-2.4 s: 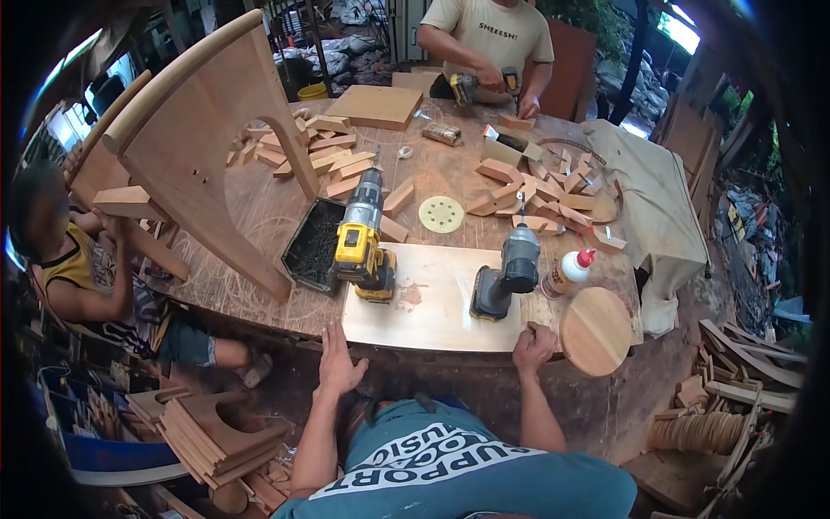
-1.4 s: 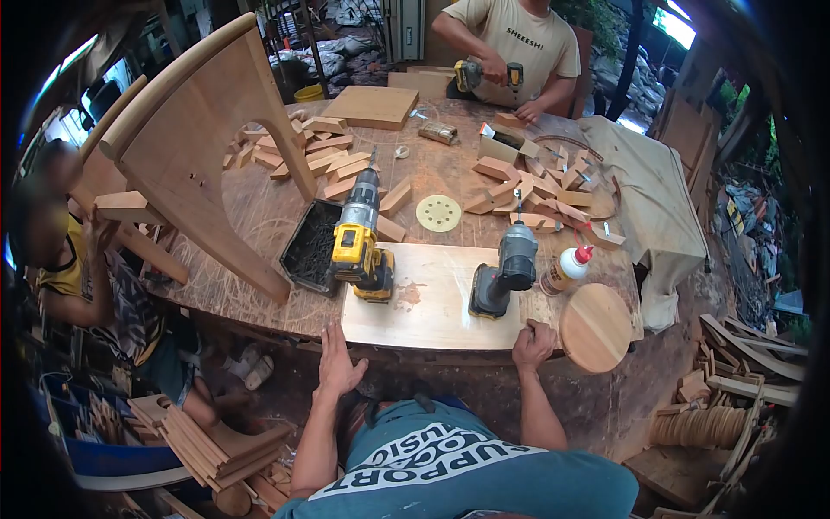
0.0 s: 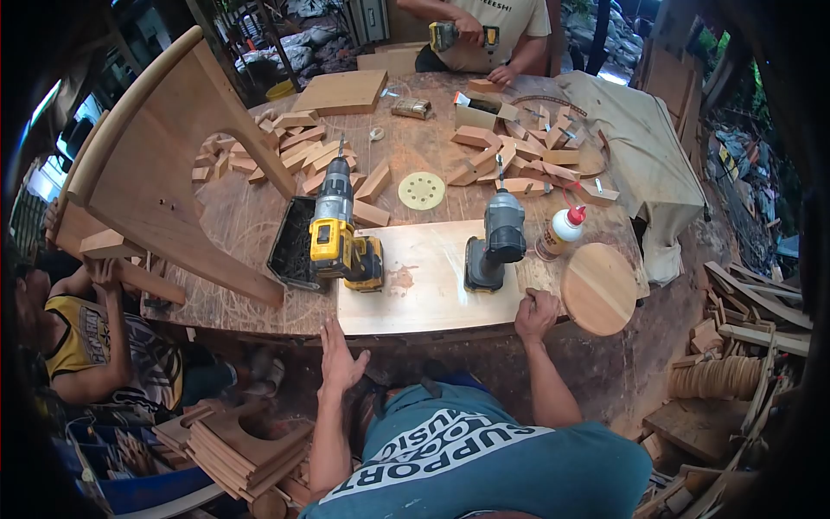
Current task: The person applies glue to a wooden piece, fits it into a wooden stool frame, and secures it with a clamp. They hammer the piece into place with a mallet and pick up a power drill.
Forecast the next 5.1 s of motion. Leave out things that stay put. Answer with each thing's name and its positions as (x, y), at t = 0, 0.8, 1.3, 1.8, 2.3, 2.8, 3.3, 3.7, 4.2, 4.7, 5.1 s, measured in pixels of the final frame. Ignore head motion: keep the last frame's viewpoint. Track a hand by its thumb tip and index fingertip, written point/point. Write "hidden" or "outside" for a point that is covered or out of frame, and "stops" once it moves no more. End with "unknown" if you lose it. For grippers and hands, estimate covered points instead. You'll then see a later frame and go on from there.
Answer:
curved wooden rail: (109, 244) (109, 244) (109, 244) (109, 244) (100, 255) (96, 259) (102, 252) (99, 273) (122, 292) (146, 307) (180, 350)
left hand: (365, 355)/(332, 321) (314, 362)/(307, 352) (239, 360)/(229, 345) (108, 282)/(120, 256) (101, 249)/(117, 234) (110, 255)/(118, 240) (126, 247)/(124, 232) (116, 280)/(116, 263) (136, 313)/(138, 298) (185, 362)/(169, 340) (194, 368)/(179, 356)
right hand: (529, 298)/(529, 291) (531, 297)/(533, 289) (358, 369)/(356, 362) (323, 356)/(323, 350) (344, 374)/(344, 367) (229, 307)/(230, 275) (181, 278)/(186, 230) (178, 281)/(181, 232) (205, 273)/(200, 234) stops

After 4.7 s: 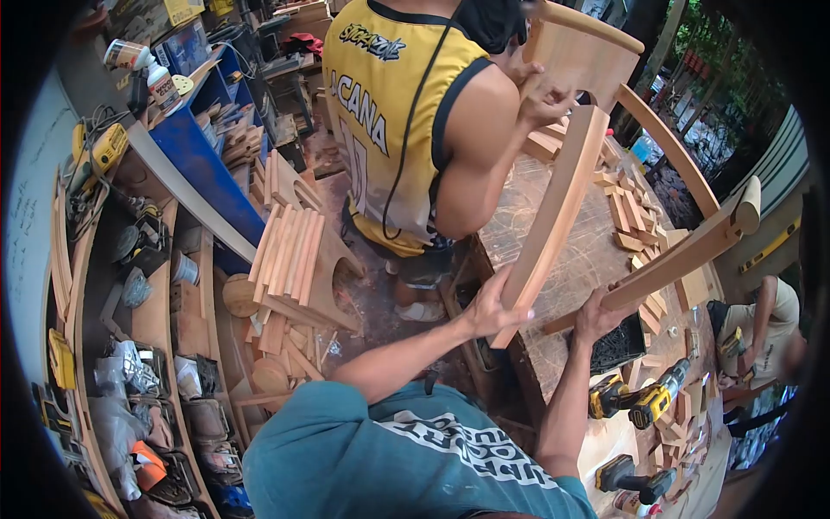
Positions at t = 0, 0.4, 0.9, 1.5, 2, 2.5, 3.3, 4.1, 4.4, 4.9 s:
curved wooden rail: (555, 221) (519, 280) (452, 298) (363, 344) (402, 321) (418, 274) (425, 262) (515, 365) (532, 431) (535, 465)
left hand: (532, 313)/(528, 264) (521, 320)/(511, 281) (439, 323)/(434, 299) (359, 368)/(346, 356) (397, 339)/(389, 323) (443, 281)/(430, 265) (461, 288)/(454, 283) (520, 398)/(525, 381) (539, 438)/(544, 428) (539, 473)/(542, 464)
right hand: (606, 290)/(646, 288) (604, 289)/(645, 288) (604, 289)/(645, 288) (603, 289)/(640, 286) (603, 290)/(641, 287) (603, 288)/(641, 286) (599, 289)/(635, 288) outside outside/(635, 501) (640, 515)/(643, 503)

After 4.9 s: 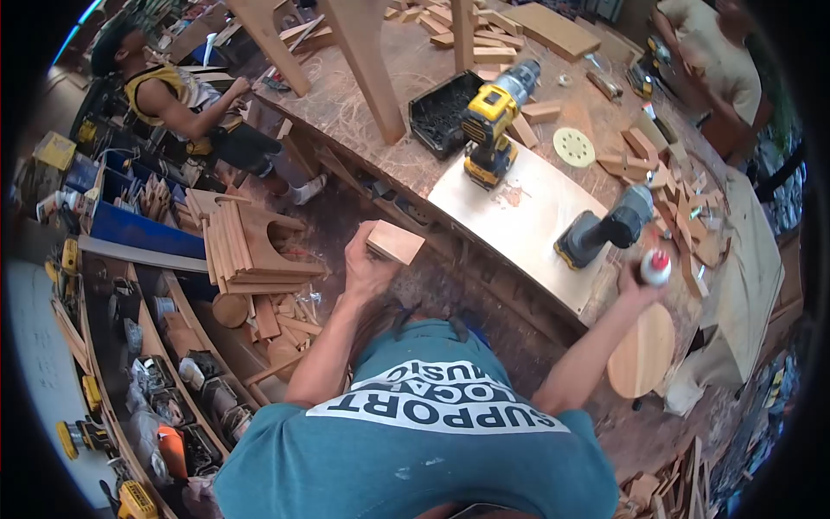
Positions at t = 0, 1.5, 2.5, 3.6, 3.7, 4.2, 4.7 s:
curved wooden rail: (393, 243) (306, 228) (350, 239) (327, 233) (326, 236) (330, 230) (333, 228)
glue bottle with red cap: (652, 269) (456, 141) (410, 153) (347, 197) (356, 169) (375, 177) (368, 154)
left hand: (406, 250)/(390, 234) (326, 250)/(297, 223) (354, 253)/(340, 221) (343, 237)/(328, 205) (344, 241)/(329, 209) (342, 237)/(338, 202) (344, 236)/(339, 200)
right hand: (667, 279)/(661, 263) (418, 142)/(474, 67) (343, 168)/(404, 81) (256, 248)/(307, 150) (257, 222)/(322, 131) (293, 235)/(329, 150) (282, 206)/(317, 139)

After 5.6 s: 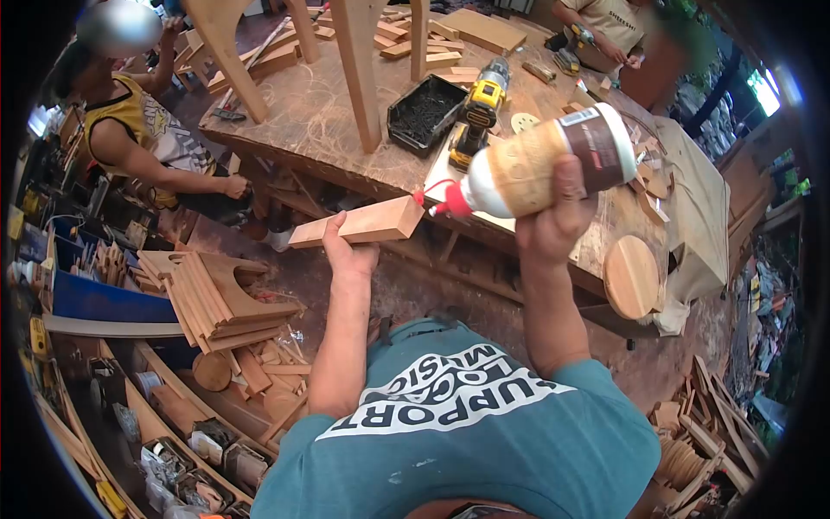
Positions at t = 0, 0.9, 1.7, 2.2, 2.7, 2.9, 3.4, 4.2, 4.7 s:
curved wooden rail: (359, 223) (347, 221) (360, 230) (308, 227) (285, 201) (283, 202) (340, 173) (248, 100) (271, 32)
glue bottle with red cap: (545, 163) (476, 198) (653, 226) (623, 215) (620, 191) (626, 198) (626, 186) stops
left hand: (339, 212)/(347, 207) (335, 207)/(341, 202) (341, 215)/(350, 206) (374, 185)/(334, 174) (332, 160)/(302, 159) (326, 153)/(300, 151) (316, 130)/(292, 121) (242, 87)/(216, 77) (245, 36)/(250, 31)
right hand: (571, 162)/(566, 137) (442, 219)/(490, 168) (676, 234)/(651, 200) (627, 218)/(617, 203) (615, 205)/(594, 196) (621, 212)/(613, 193) (615, 240)/(603, 232) (233, 121)/(242, 98) (258, 41)/(264, 25)

